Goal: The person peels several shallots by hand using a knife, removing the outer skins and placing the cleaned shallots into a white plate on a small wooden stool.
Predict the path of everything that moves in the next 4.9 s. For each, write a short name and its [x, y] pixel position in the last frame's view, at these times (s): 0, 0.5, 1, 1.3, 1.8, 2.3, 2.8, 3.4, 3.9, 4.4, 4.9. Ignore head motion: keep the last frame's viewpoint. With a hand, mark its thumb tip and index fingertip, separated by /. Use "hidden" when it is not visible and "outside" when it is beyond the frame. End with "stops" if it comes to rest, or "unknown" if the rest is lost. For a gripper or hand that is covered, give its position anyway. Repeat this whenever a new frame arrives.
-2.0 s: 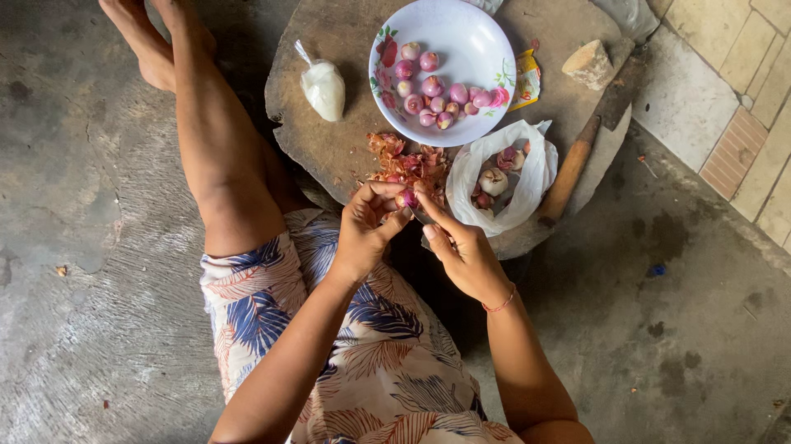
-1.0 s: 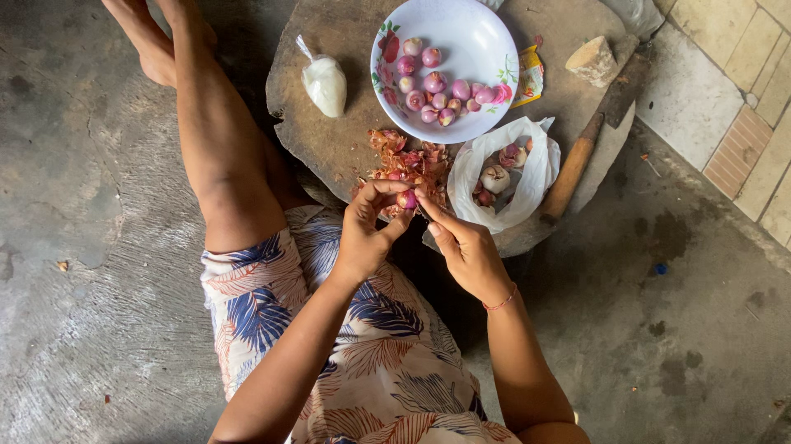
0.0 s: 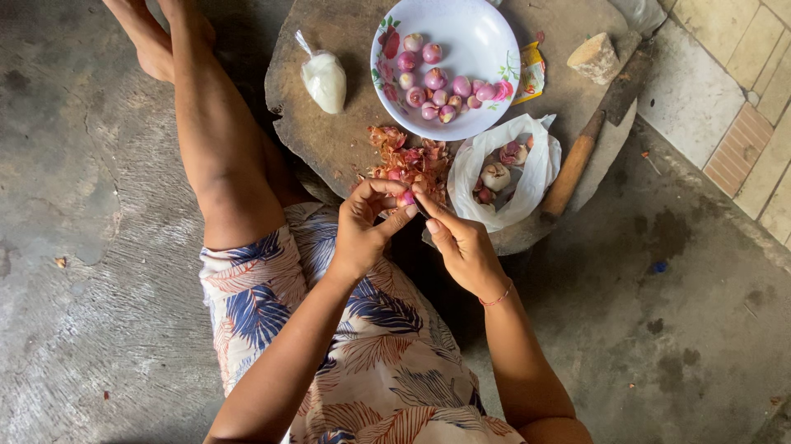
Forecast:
round purple shallot: [405, 197] [409, 196] [406, 198] [404, 200] [406, 200] [405, 202] [410, 199] [409, 198] [414, 198] [422, 207] [414, 198]
small paring knife: [423, 211] [424, 214] [423, 210] [422, 212] [423, 212] [424, 214] [443, 207] [425, 212] [439, 192] [453, 184] [426, 215]
left hand: [413, 211]/[402, 191] [408, 210]/[400, 190] [409, 214]/[398, 194] [410, 213]/[396, 193] [412, 214]/[397, 190] [413, 217]/[396, 193] [408, 211]/[404, 182] [410, 211]/[403, 183] [409, 205]/[410, 179] [412, 216]/[421, 195] [414, 214]/[407, 182]
right hand: [429, 222]/[418, 190] [427, 228]/[420, 189] [429, 222]/[422, 188] [429, 232]/[420, 194] [429, 232]/[420, 194] [429, 229]/[420, 193] [441, 219]/[430, 186] [430, 227]/[425, 188] [442, 200]/[436, 172] [456, 194]/[456, 163] [431, 229]/[425, 186]

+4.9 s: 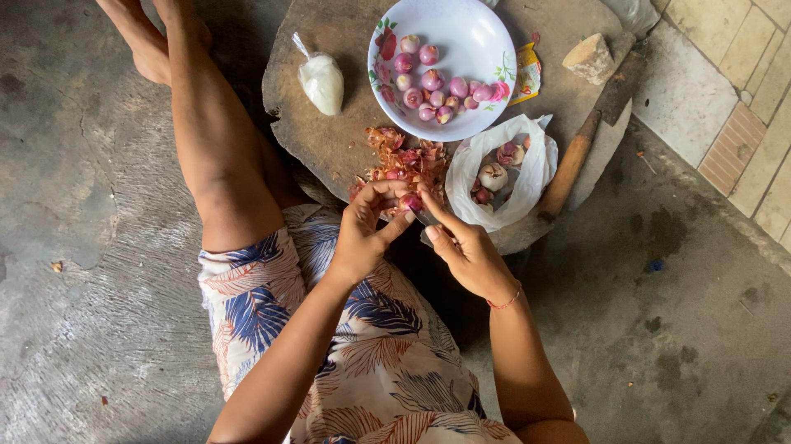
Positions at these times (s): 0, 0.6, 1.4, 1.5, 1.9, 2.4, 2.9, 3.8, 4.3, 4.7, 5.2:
small paring knife: [424, 218] [449, 198] [425, 218] [424, 219] [437, 209] [423, 221] [437, 207] [422, 220] [420, 215] [418, 219] [434, 205]
right hand: [428, 232]/[422, 189] [450, 207]/[438, 179] [430, 232]/[427, 188] [430, 232]/[421, 192] [440, 215]/[432, 184] [428, 236]/[424, 192] [437, 224]/[431, 187] [427, 236]/[420, 193] [428, 234]/[419, 194] [425, 235]/[419, 193] [438, 217]/[430, 185]

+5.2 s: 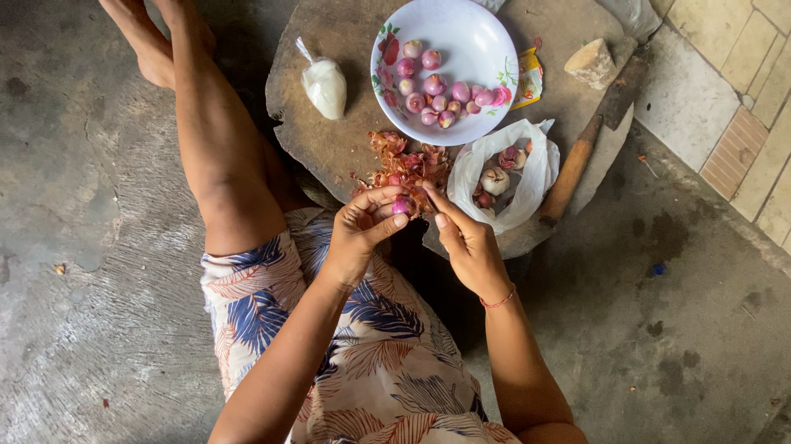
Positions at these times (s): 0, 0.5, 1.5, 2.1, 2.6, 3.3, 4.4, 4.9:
small paring knife: [434, 207] [417, 219] [465, 207] [416, 219] stops
right hand: [438, 219]/[430, 187] [425, 236]/[416, 197] [429, 207]/[433, 198] [423, 232]/[415, 194] [423, 229]/[413, 195] [425, 234]/[416, 198] [430, 228]/[422, 192] [426, 233]/[422, 193]

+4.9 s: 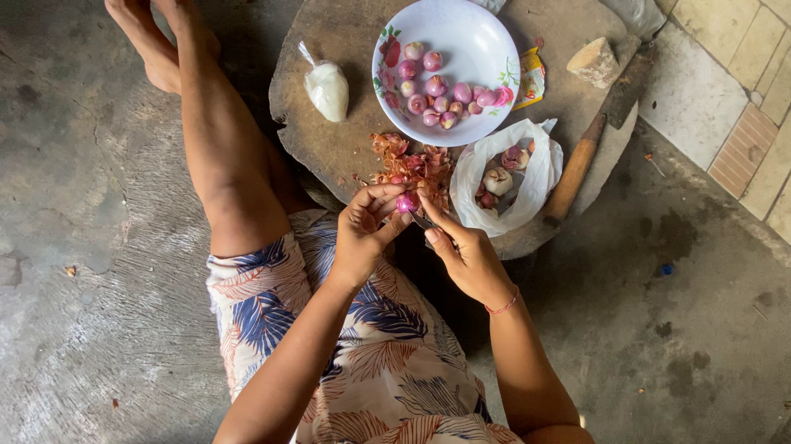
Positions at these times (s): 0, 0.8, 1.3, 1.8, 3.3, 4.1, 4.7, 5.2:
small paring knife: [421, 221] [428, 218] [421, 225] [428, 220] [430, 208] [419, 220] [419, 220] [442, 200]
right hand: [427, 234]/[423, 195] [433, 226]/[421, 197] [429, 238]/[424, 199] [434, 228]/[423, 200] [435, 220]/[424, 191] [426, 234]/[423, 196] [426, 232]/[418, 197] [442, 212]/[438, 180]

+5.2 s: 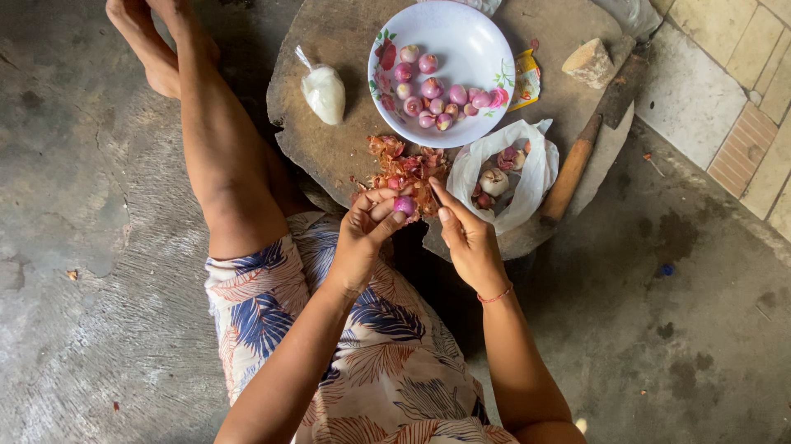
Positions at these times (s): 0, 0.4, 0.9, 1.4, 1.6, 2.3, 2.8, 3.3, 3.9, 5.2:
round purple shallot: [403, 205] [409, 210] [411, 206] [426, 43] stops
small paring knife: [438, 201] [463, 201] [438, 211] [493, 138] [560, 139] [499, 169] [515, 136] [480, 180] [456, 192] [452, 217]
small dark red shallot: hidden hidden hidden hidden hidden hidden [507, 152] [438, 194] [433, 221] [410, 212]
left hand: [400, 216]/[396, 195] [407, 218]/[408, 192] [397, 202]/[403, 202] [414, 202]/[415, 194] [428, 202]/[423, 182] [433, 219]/[428, 196] [434, 223]/[430, 198] [441, 212]/[439, 190] [404, 193]/[410, 198] [405, 211]/[413, 204]
right hand: [438, 213]/[434, 181] [438, 203]/[441, 194] [410, 214]/[401, 199] [464, 135]/[474, 114] [533, 138]/[531, 137] [491, 188]/[492, 170] [500, 158]/[519, 139] [445, 195]/[447, 193] [431, 217]/[432, 216] [427, 217]/[432, 172]

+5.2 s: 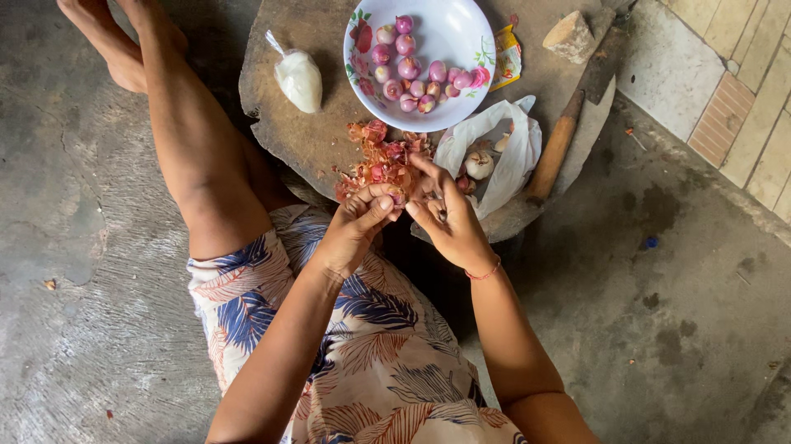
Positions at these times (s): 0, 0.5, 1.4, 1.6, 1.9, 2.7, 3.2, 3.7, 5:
small paring knife: [436, 203] [394, 206] [397, 202] [397, 199] [405, 200] [414, 194] [401, 211] [398, 211] [410, 204]
small dark red shallot: [394, 201] [387, 207] [392, 205] [392, 204] [394, 203] [385, 190] stops
left hand: [388, 201]/[396, 193] [387, 208]/[390, 195] [390, 215]/[393, 198] [390, 214]/[392, 196] [390, 214]/[394, 193] [376, 203]/[379, 179] [379, 206]/[375, 184] stops
right hand: [411, 205]/[414, 159] [401, 221]/[391, 181] [406, 214]/[394, 185] [406, 214]/[390, 186] [409, 206]/[387, 188] [412, 199]/[403, 163] [410, 226]/[393, 188] [408, 223]/[392, 193] [415, 219]/[404, 180]

